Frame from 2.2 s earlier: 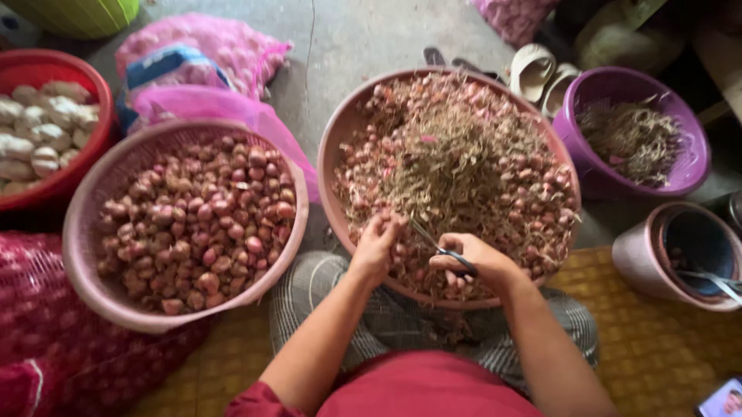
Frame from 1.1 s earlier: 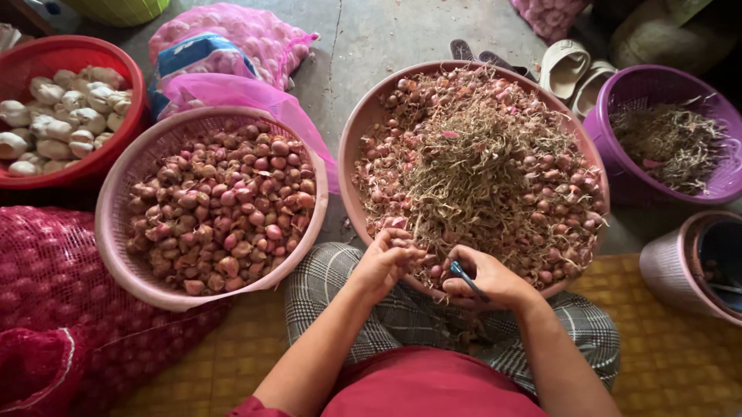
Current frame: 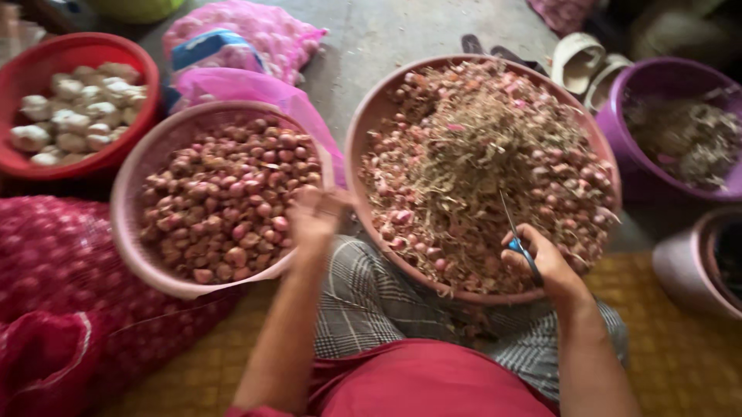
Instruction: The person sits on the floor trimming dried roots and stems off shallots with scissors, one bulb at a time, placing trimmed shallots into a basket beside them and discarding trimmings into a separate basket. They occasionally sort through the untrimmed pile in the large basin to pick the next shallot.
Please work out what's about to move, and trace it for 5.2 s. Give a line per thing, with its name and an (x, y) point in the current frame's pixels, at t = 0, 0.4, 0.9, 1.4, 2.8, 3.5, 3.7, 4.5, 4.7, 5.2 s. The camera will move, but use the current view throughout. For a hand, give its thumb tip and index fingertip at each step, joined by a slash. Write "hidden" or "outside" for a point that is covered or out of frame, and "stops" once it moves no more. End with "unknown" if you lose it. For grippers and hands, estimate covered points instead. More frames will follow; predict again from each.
blue-handled scissors: (516, 242) (510, 252) (491, 262) (476, 258) (498, 251) (524, 244) (506, 250) stops
clump of dried shallot stems: (475, 156) (475, 156) (475, 156) (475, 156) (475, 156) (475, 156) (475, 156) (500, 132) (502, 137) (475, 166)
small pink shallot: hidden hidden (408, 214) (436, 239) (454, 242) hidden hidden hidden hidden hidden
left hand: (340, 195)/(341, 189) (446, 230)/(438, 227) (424, 221)/(415, 218) (443, 246)/(439, 238) (454, 242)/(453, 232) (371, 182)/(336, 136) (453, 214)/(458, 150) (448, 160)/(433, 124) (450, 174)/(429, 139) (446, 191)/(427, 163)
right hand: (501, 256)/(505, 244) (493, 264)/(501, 253) (477, 278)/(483, 264) (460, 277)/(469, 263) (472, 263)/(495, 244) (505, 255)/(534, 243) (504, 264)/(521, 245) (535, 196)/(546, 194) (510, 191)/(521, 186) (487, 218)/(489, 209)

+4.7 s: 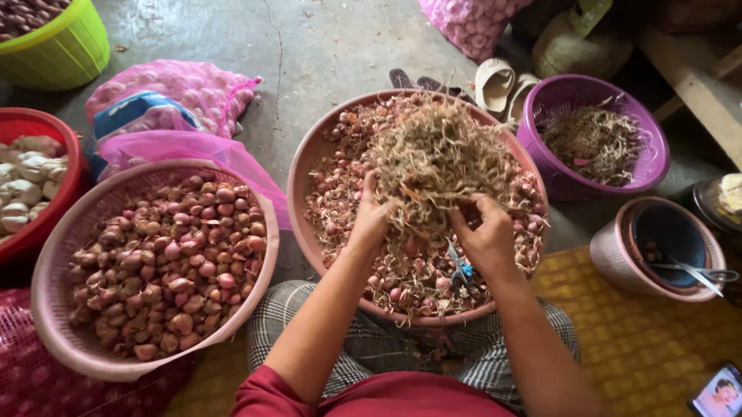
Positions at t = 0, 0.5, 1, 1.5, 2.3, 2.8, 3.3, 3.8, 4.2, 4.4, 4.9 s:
clump of dried shallot stems: (436, 164) (420, 192) (425, 188) (420, 190) (425, 195) (422, 193) (415, 191) stops
small pink shallot: hidden hidden hidden hidden hidden hidden (486, 234) (430, 238) (444, 242) (454, 244) (460, 249)
left hand: (399, 201)/(374, 171) (398, 218)/(377, 193) (403, 214)/(379, 194) (406, 222)/(383, 202) (412, 226)/(384, 200) (416, 224)/(386, 195) (403, 225)/(384, 182) (419, 220)/(432, 224) (441, 233)/(443, 233) (446, 240)/(446, 236) (462, 250)/(454, 251)
right hand: (454, 212)/(463, 205) (441, 238)/(442, 230) (459, 242)/(458, 236) (428, 262)/(426, 253) (416, 252)/(425, 223) (425, 253)/(422, 239) (485, 229)/(479, 224) (437, 237)/(430, 221) (448, 243)/(449, 235) (456, 247)/(456, 241) (466, 245)/(472, 249)

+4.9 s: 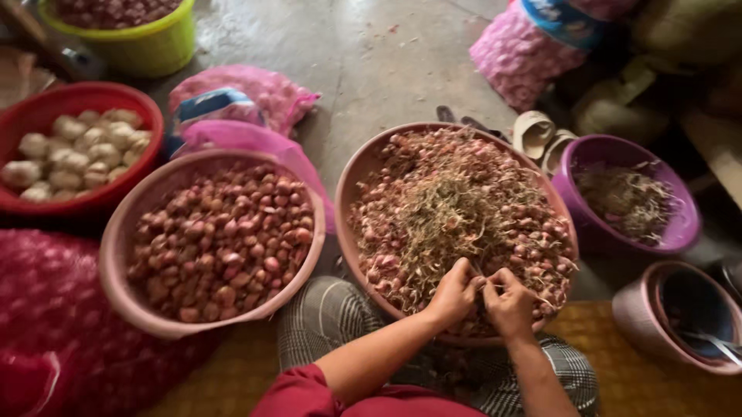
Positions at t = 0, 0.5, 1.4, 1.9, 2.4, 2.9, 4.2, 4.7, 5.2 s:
clump of dried shallot stems: (446, 214) (446, 214) (481, 197) (466, 205) (451, 211) (458, 212) (461, 212) (457, 214) (476, 201)
left hand: (484, 280)/(476, 280) (329, 211)/(296, 176) (433, 239)/(429, 211) (442, 246)/(435, 225) (427, 242)/(419, 217) (417, 227)/(413, 221) (456, 259)/(448, 261) (440, 251)/(447, 217) (438, 247)/(433, 215)
right hand: (489, 277)/(494, 281) (511, 274)/(517, 256) (504, 243)/(508, 235) (485, 249)/(487, 248) (462, 260)/(451, 245) (505, 260)/(503, 253) (460, 239)/(465, 243) (486, 193)/(478, 195) (540, 209)/(551, 195)

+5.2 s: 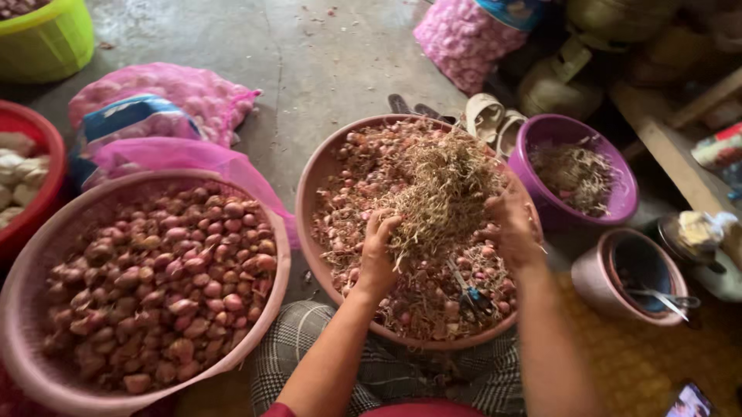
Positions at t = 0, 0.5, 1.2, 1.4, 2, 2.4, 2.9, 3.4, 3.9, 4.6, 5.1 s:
clump of dried shallot stems: (443, 197) (440, 203) (412, 224) (403, 224) (409, 223) (407, 221) (431, 226) (423, 224) (421, 218) (413, 216) (424, 223)
left hand: (410, 250)/(402, 218) (424, 257)/(407, 211) (406, 245)/(401, 231) (397, 238)/(393, 226) (400, 242)/(397, 232) (373, 227)/(384, 221) (418, 246)/(422, 236) (406, 237)/(412, 234) (402, 233)/(408, 232) (411, 243)/(420, 228) (428, 251)/(421, 235)
right hand: (506, 200)/(513, 183) (465, 226)/(479, 200) (430, 264)/(422, 249) (429, 278)/(442, 244) (426, 243)/(436, 226) (440, 279)/(478, 219) (438, 254)/(445, 235) (447, 241)/(465, 210) (443, 240)/(459, 208) (428, 233)/(438, 221) (442, 239)/(443, 222)

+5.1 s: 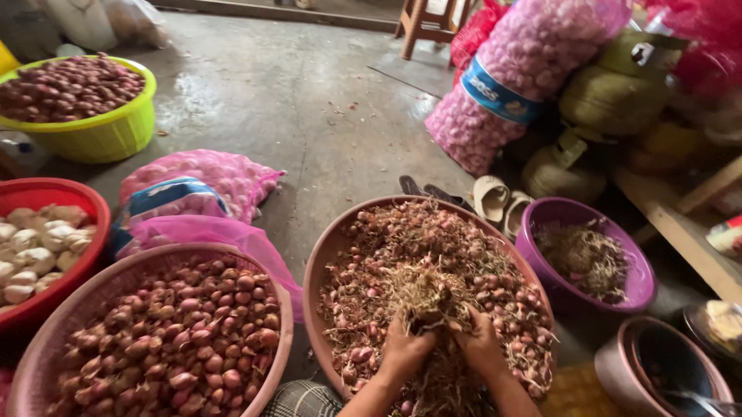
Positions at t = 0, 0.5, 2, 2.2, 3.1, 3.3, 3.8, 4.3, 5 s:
clump of dried shallot stems: (431, 301) (426, 291) (425, 297) (415, 291) (438, 270) (456, 275) (451, 283) (445, 293) (439, 287)
left hand: (435, 332)/(429, 313) (426, 318)/(421, 304) (460, 337)/(457, 337) (444, 330)/(434, 309) (436, 326)/(413, 294) (435, 320)/(415, 297) (428, 314)/(420, 317) (438, 332)/(409, 289) (437, 328)/(394, 300)
right hand: (450, 319)/(452, 300) (490, 315)/(501, 312) (505, 296)/(506, 299) (455, 311)/(469, 260) (456, 353)/(476, 307) (478, 337)/(495, 299) (486, 345)/(512, 310) (464, 350)/(503, 306) (444, 358)/(482, 314)

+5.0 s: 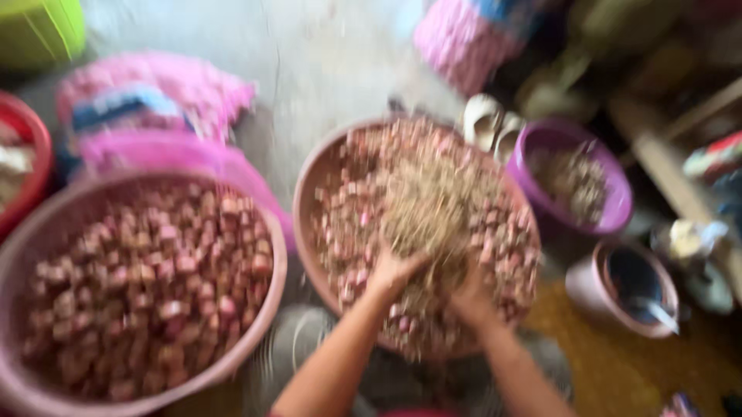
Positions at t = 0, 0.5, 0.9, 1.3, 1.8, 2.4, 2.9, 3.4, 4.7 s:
clump of dried shallot stems: (429, 214) (458, 235) (462, 224) (430, 226) (433, 216) (431, 212) (425, 212) (470, 224) (464, 240)
left hand: (426, 253)/(382, 228) (423, 279)/(423, 233) (414, 240)/(412, 242) (417, 257)/(424, 247) (413, 250)/(418, 241) (414, 252)/(409, 236) (423, 254)/(410, 236) (441, 261)/(408, 218) (425, 279)/(414, 235)
right hand: (432, 280)/(470, 239) (477, 222)/(487, 200) (475, 220)/(499, 198) (438, 268)/(434, 255) (474, 257)/(481, 241) (471, 255)/(471, 237) (455, 267)/(456, 252) (500, 230)/(504, 213) (472, 261)/(469, 244)

